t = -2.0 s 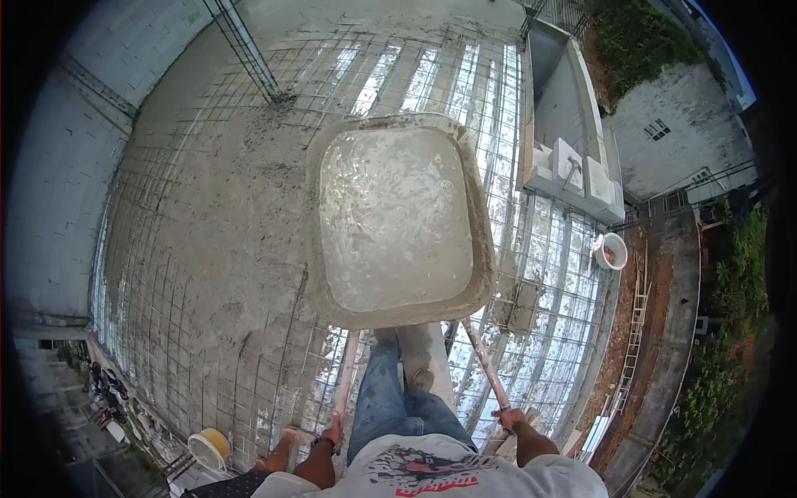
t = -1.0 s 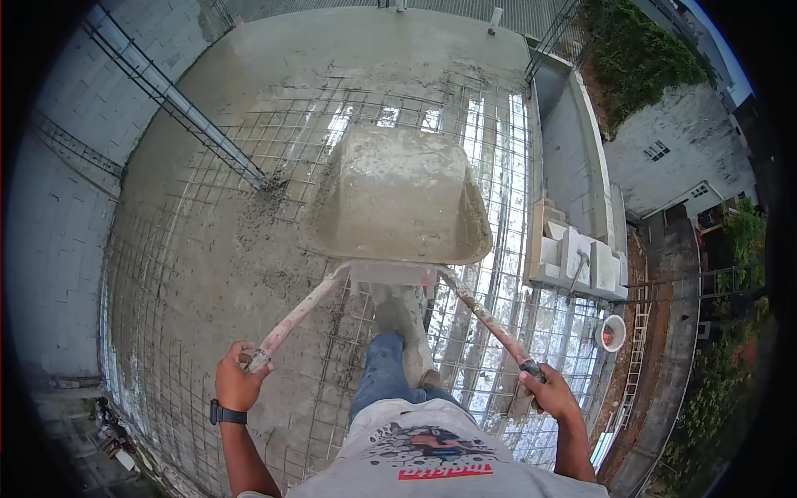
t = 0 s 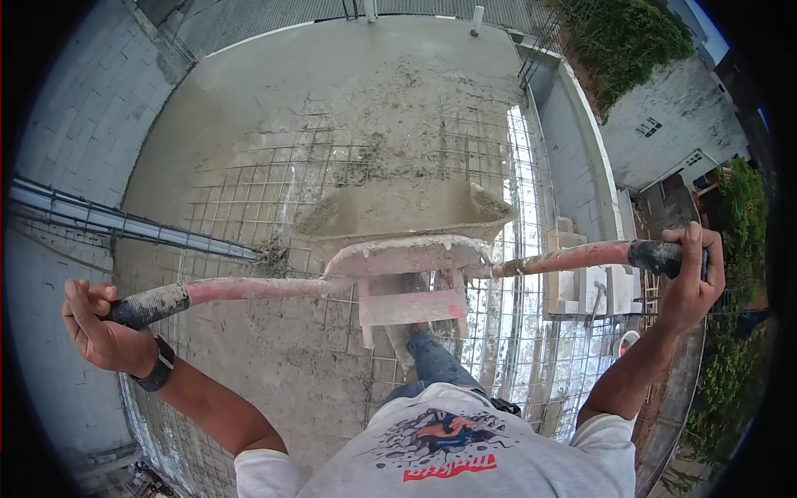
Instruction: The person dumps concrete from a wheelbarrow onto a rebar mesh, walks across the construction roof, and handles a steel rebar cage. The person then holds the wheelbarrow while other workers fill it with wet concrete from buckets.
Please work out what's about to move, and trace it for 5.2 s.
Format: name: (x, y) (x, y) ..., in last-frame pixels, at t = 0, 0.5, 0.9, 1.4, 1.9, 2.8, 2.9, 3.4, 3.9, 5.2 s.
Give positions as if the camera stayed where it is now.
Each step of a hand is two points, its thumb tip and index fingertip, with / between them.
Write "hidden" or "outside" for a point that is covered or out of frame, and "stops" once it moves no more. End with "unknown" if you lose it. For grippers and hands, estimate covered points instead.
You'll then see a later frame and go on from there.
pink wheelbarrow: (406, 247) (390, 94) (381, 95) (381, 157) (390, 492) outside outside outside outside outside
left hand: (85, 291)/(77, 273) (173, 17)/(174, 26) outside/(203, 2) (164, 6)/(169, 12) (130, 445)/(143, 412) outside outside outside outside outside
right hand: (695, 225)/(685, 233) outside/(590, 7) outside/(587, 3) (649, 37)/(635, 41) (705, 364)/(679, 357) (575, 482)/(564, 490) (579, 487)/(568, 494) outside outside outside

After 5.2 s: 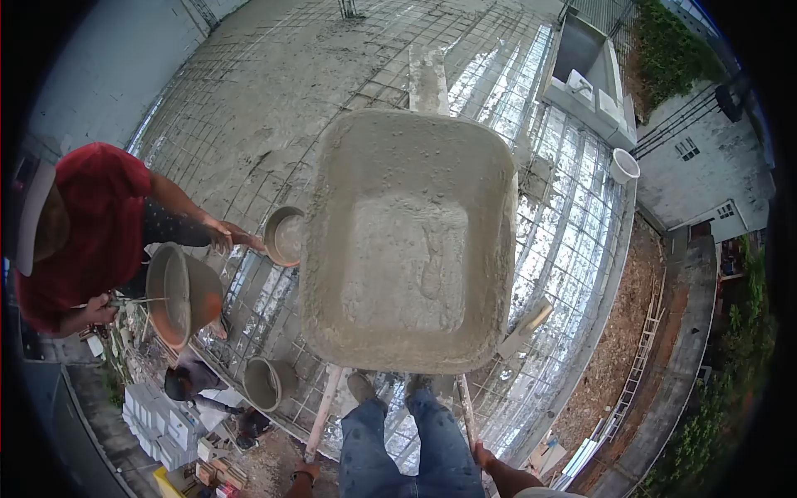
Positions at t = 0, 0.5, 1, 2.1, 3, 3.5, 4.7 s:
pink wheelbarrow: (408, 251) (403, 259) (405, 261) (408, 273) (396, 267) (396, 272) (401, 267)
left hand: (320, 460)/(303, 462) (330, 454)/(295, 450) (328, 457)/(295, 446) (462, 491)/(456, 487) outside outside outside
right hand: (476, 439)/(472, 452) (465, 441)/(470, 449) (469, 443)/(471, 450) (471, 444)/(470, 448) (464, 439)/(466, 440) (462, 445)/(467, 447) (494, 473)/(501, 469)

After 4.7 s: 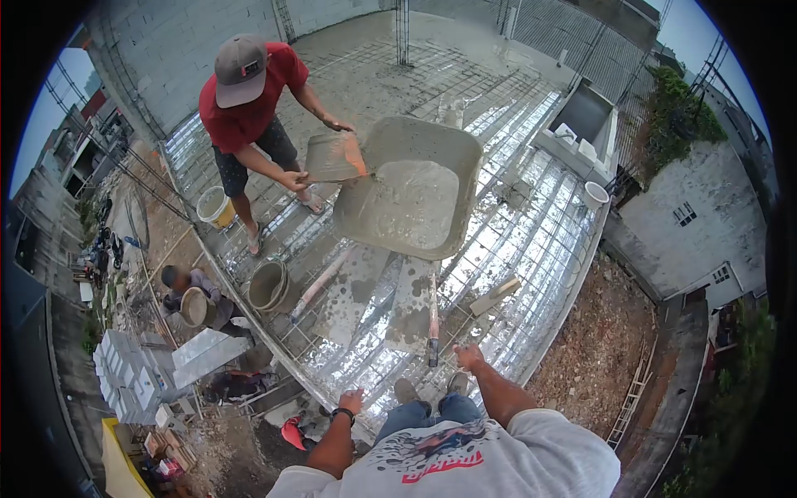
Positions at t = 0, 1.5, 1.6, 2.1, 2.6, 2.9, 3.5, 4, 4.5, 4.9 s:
left hand: (362, 388)/(362, 396) (357, 389)/(357, 398) (359, 389)/(357, 396) (372, 377)/(373, 386) (365, 384)/(367, 392) (345, 376)/(347, 385) (295, 350)/(296, 357) (315, 343)/(316, 350) (318, 342)/(319, 348) (311, 351)/(312, 358)
right hand: (454, 350)/(460, 354) (463, 361)/(465, 361) (464, 357)/(465, 361) (463, 340)/(469, 348) (461, 328)/(473, 332) (445, 336)/(458, 339) (404, 335)/(413, 344) (419, 328)/(432, 336) (421, 306)/(429, 316) (416, 313)/(425, 321)

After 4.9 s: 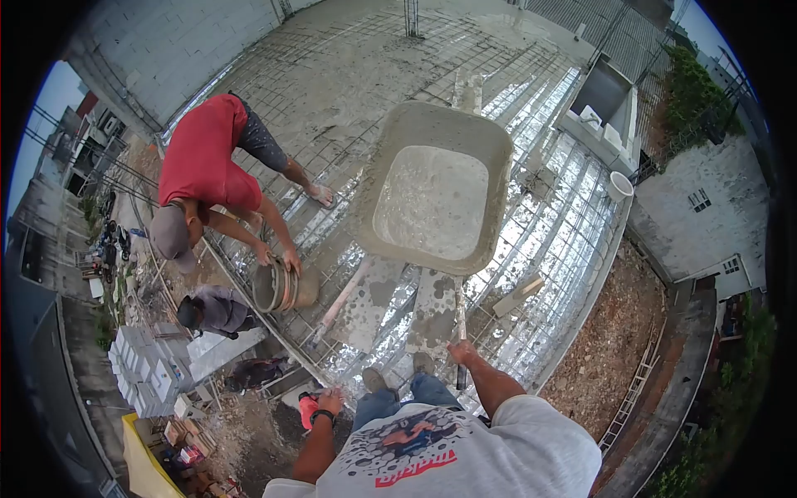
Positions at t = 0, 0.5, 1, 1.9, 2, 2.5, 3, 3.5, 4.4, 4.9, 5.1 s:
pink wheelbarrow: (430, 199) (424, 201) (424, 201) (424, 201) (424, 201) (424, 201) (429, 194) (441, 165) (463, 77) (477, 37) (477, 25)
left hand: (338, 385)/(340, 390) (314, 388)/(317, 395) (308, 391)/(313, 396) (310, 397)/(312, 400) (308, 397)/(311, 401) (316, 393)/(316, 399) (330, 338)/(317, 339) (320, 314)/(304, 315) (372, 154)/(360, 160) (423, 63)/(409, 66) (438, 25)/(429, 27)
right hand: (447, 345)/(455, 349) (424, 343)/(435, 342) (415, 355)/(424, 356) (408, 354)/(422, 355) (407, 354)/(417, 357) (429, 364)/(440, 368) (452, 365)/(462, 374) (452, 346)/(457, 360) (493, 167)/(502, 182) (524, 65)/(531, 73) (527, 43)/(533, 47)

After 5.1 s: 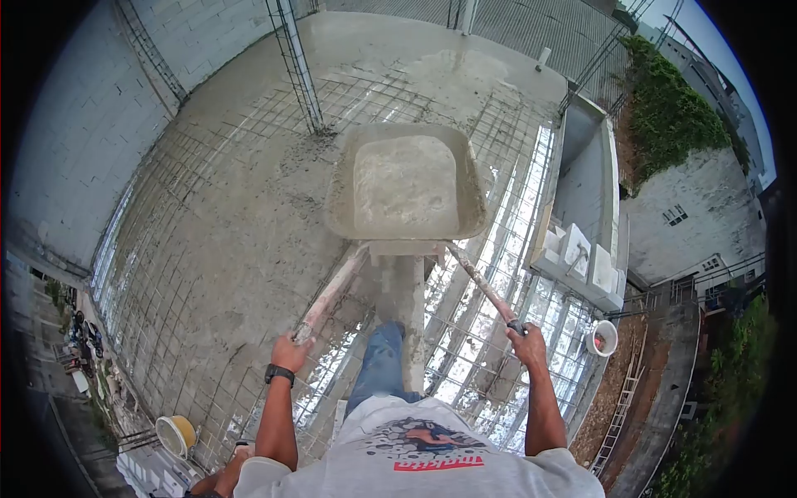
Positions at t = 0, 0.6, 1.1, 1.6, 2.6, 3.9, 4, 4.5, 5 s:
pink wheelbarrow: (405, 197) (407, 111) (409, 83) (414, 85) (408, 154) (378, 443) (377, 457) outside outside
left hand: (313, 343)/(298, 339) (320, 18)/(304, 25) outside outside (309, 258)/(311, 254) outside outside outside outside
right hand: (510, 333)/(519, 332) (506, 14)/(516, 24) outside outside (492, 273)/(505, 269) outside outside outside outside

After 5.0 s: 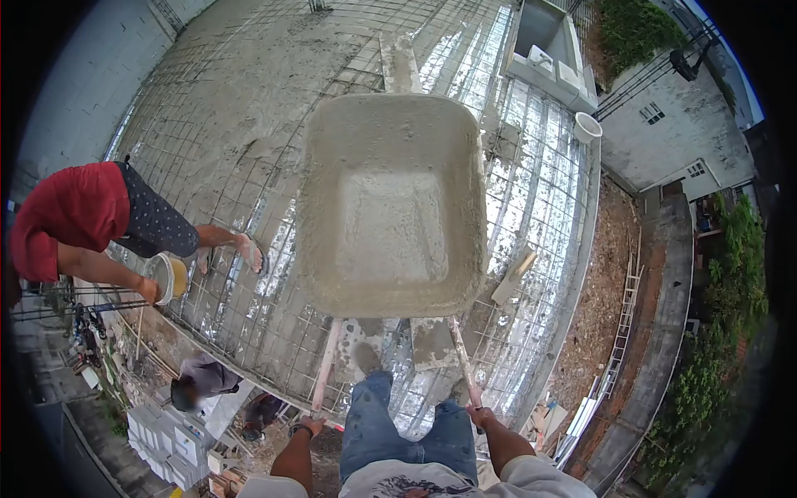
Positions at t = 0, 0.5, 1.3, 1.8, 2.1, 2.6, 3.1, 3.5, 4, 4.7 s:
left hand: (325, 420)/(309, 421) (481, 392)/(461, 381) (509, 360)/(493, 360) (576, 193)/(566, 198) (539, 208)/(534, 204) (521, 97)/(516, 104) (427, 19)/(428, 24) (419, 16)/(418, 21) outside outside
right hand: (465, 405)/(477, 416) (527, 420)/(525, 423) (618, 341)/(615, 344) (632, 260)/(627, 266) (629, 200)/(628, 208) (565, 59)/(567, 62) (507, 21)/(511, 24) (480, 17)/(480, 21) outside (357, 21)/(359, 21)

